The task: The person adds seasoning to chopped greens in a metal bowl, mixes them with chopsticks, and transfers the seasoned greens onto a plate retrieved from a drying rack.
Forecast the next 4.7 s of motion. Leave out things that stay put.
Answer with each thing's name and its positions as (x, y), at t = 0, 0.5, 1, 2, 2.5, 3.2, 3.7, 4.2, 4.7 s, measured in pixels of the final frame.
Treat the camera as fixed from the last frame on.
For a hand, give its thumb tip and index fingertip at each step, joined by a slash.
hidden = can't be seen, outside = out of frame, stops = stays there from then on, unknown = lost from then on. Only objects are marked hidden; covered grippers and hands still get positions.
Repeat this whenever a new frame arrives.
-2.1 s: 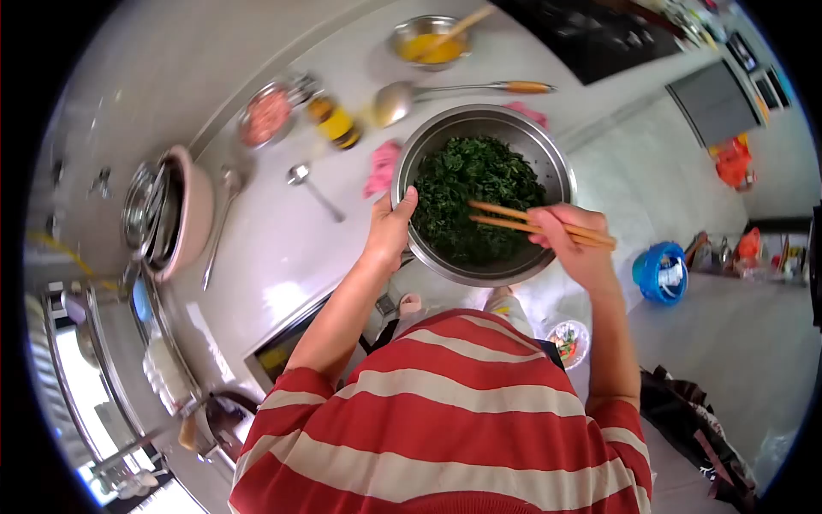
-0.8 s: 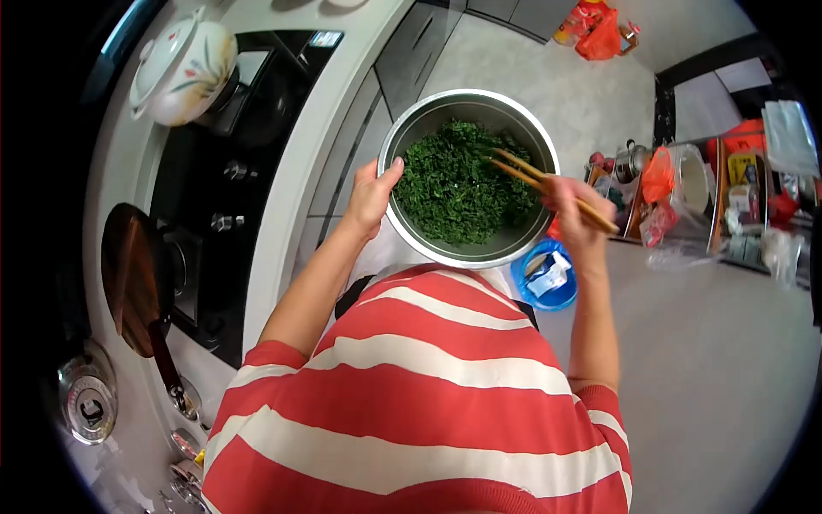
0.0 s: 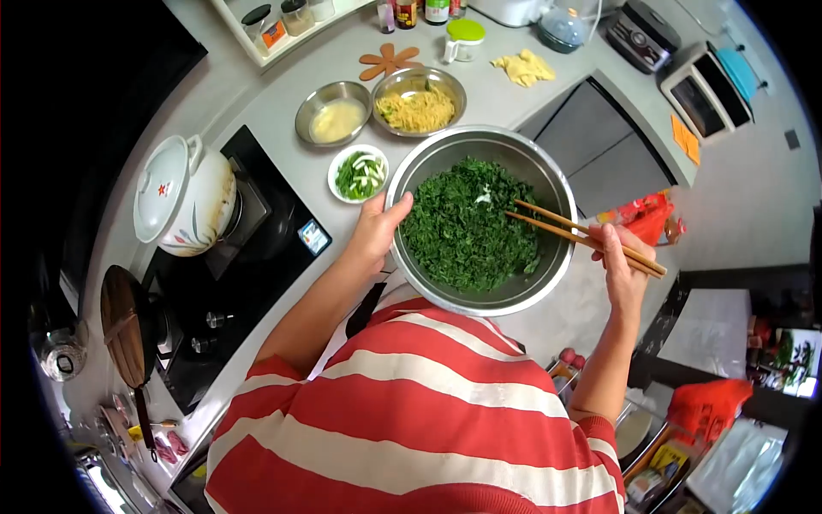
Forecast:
metal bowl of chopped greens: (480, 220) (457, 95) (415, 103) (436, 96) (445, 91) (462, 78) (457, 82) (463, 74) (468, 65)
pair of wooden chopsticks: (587, 238) (526, 60) (519, 27) stops
seasoning jar with green flip lid: (465, 40) (465, 40) (462, 33) (476, 27) stops
small white seasoning spoon: hidden hidden hidden (472, 33) (468, 38) (479, 28) (480, 37) (484, 10) outside
left hand: (409, 195)/(419, 190) (397, 100)/(401, 104) (390, 132)/(387, 133) (400, 118)/(398, 121) (409, 110)/(406, 112) (422, 91)/(418, 94) (418, 99)/(415, 101) (424, 89)/(421, 91) (427, 78)/(424, 81)
right hand: (605, 228)/(592, 228) (555, 90)/(533, 51) (465, 42)/(467, 15) (469, 21)/(467, 18) (474, 34)/(473, 34) (491, 22)/(488, 23) (488, 32)/(489, 35) (498, 1)/(500, 5) outside/(491, 1)

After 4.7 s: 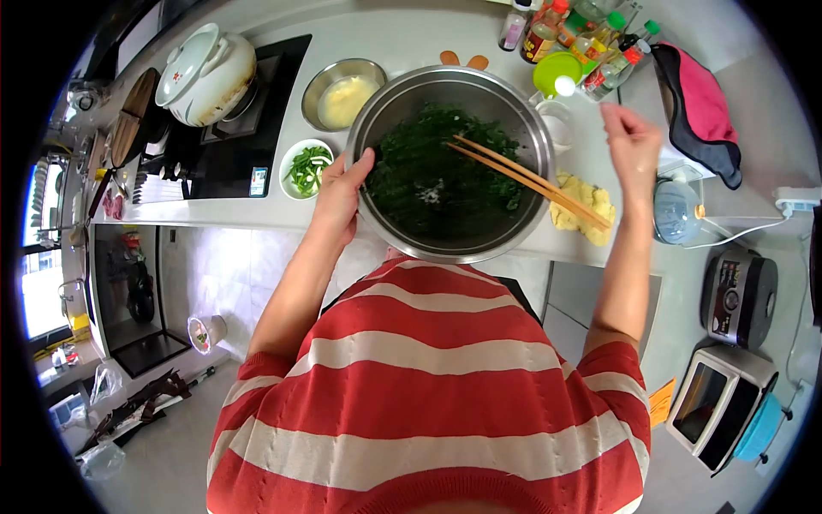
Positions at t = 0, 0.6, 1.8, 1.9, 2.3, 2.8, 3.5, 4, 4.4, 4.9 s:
metal bowl of chopped greens: (450, 164) (412, 146) (309, 282) (290, 295) (208, 351) (172, 354) (131, 332) (110, 327) (100, 299) (84, 262)
pair of wooden chopsticks: (529, 181) (529, 181) (359, 249) (293, 291) (197, 368) (139, 342) (108, 335) (92, 317) (88, 294) (77, 258)
left hand: (369, 151)/(380, 147) (326, 151)/(338, 144) (253, 314)/(263, 304) (242, 321)/(251, 313) (193, 373)/(199, 367) (172, 383)/(175, 376) (133, 359)/(138, 353) (112, 348)/(114, 344) (101, 318)/(103, 314) (83, 277)/(85, 275)
right hand: (600, 109)/(597, 112) (572, 121)/(578, 93) (359, 250)/(356, 241) (292, 298)/(287, 285) (196, 368)/(195, 366) (130, 335)/(136, 337) (106, 333)/(107, 333) (89, 314)/(92, 315) (85, 292)/(87, 292) (75, 256)/(76, 256)

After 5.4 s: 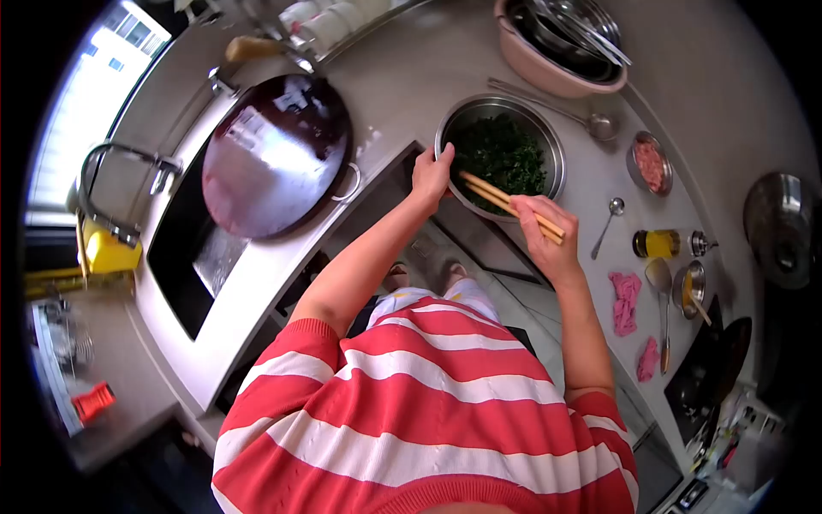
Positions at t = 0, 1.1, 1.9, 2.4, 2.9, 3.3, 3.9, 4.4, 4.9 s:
metal bowl of chopped greens: (500, 157) (516, 134) stops
pair of wooden chopsticks: (512, 207) (555, 146) (507, 147) (550, 151) (571, 147) (550, 137) (588, 149) (589, 165) (581, 166)
left hand: (449, 144)/(452, 153) (468, 111)/(466, 115) stops
right hand: (521, 205)/(517, 197) (564, 148)/(564, 144) (510, 154)/(512, 144) (556, 147)/(554, 143) (583, 144)/(579, 142) (557, 132)/(553, 131) (599, 143)/(590, 145) (602, 157)/(593, 158) (602, 159)/(589, 163)

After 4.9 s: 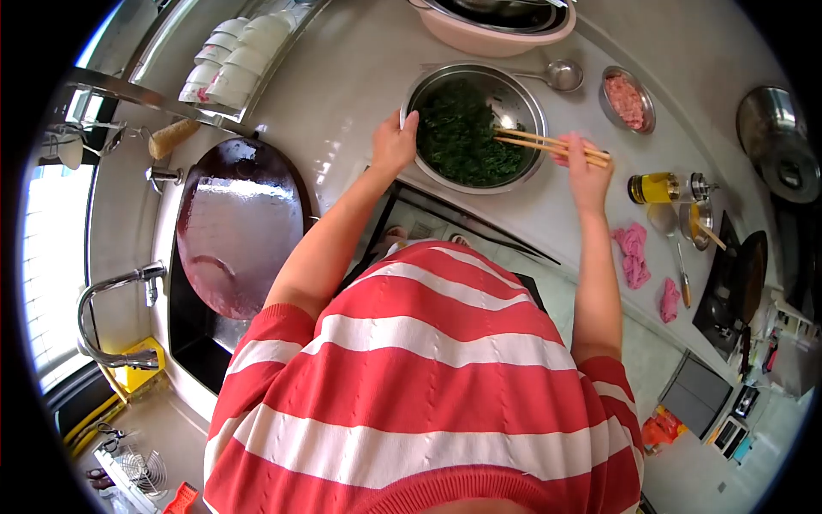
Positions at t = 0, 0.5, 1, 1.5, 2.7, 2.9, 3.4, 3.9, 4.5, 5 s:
pair of wooden chopsticks: (552, 146) (581, 150) (567, 148) (534, 165) (545, 164) (558, 150) (539, 145) (555, 137) (523, 156) (532, 158)
right hand: (574, 134)/(560, 139) (593, 137)/(583, 140) (588, 139)/(576, 141) (547, 152)/(538, 157) (554, 151)/(548, 154) (568, 137)/(558, 142) (546, 131)/(541, 135) (569, 121)/(560, 123) (530, 140)/(523, 143) (547, 149)/(538, 149)

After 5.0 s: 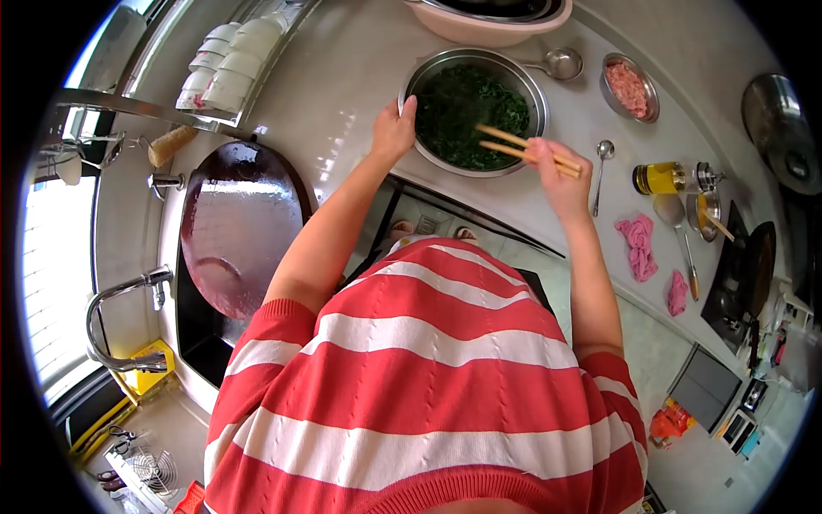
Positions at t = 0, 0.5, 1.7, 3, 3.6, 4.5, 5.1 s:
metal bowl of chopped greens: (473, 112) (474, 114) (476, 115) (478, 114) (478, 114) (478, 114) (550, 158)
pair of wooden chopsticks: (529, 150) (548, 140) (551, 105) (546, 135) (542, 143) (536, 141) (605, 206)
left hand: (412, 99)/(410, 115) (413, 98)/(410, 113) (413, 98)/(412, 112) (328, 12)/(325, 21) unknown
right hand: (545, 141)/(536, 141) (563, 130)/(554, 131) (566, 94)/(555, 94) (567, 126)/(554, 132) (567, 141)/(554, 142) (540, 136)/(561, 126) (590, 208)/(612, 199)

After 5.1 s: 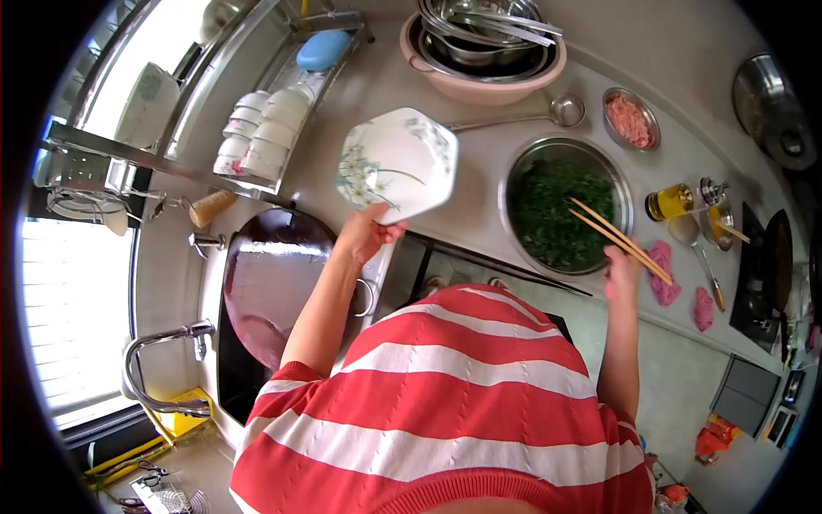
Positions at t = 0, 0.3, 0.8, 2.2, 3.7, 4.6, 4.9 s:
metal bowl of chopped greens: (566, 206) (604, 222) (577, 216) (521, 169) (501, 167) (508, 167) (507, 174)
pair of wooden chopsticks: (622, 242) (649, 268) (632, 257) (558, 170) (567, 200) (569, 187) (578, 207)
white floral plate: (397, 164) (491, 192) (525, 258) stops
left hand: (385, 203)/(397, 207) (464, 221)/(469, 230) (476, 209)/(485, 238) (463, 158)/(479, 172) (447, 163)/(461, 175) stops
right hand: (607, 247)/(627, 233) (636, 271)/(652, 251) (621, 262)/(633, 245) (553, 159)/(544, 151) (567, 176)/(551, 186) (567, 169)/(555, 169) (580, 188)/(568, 189)

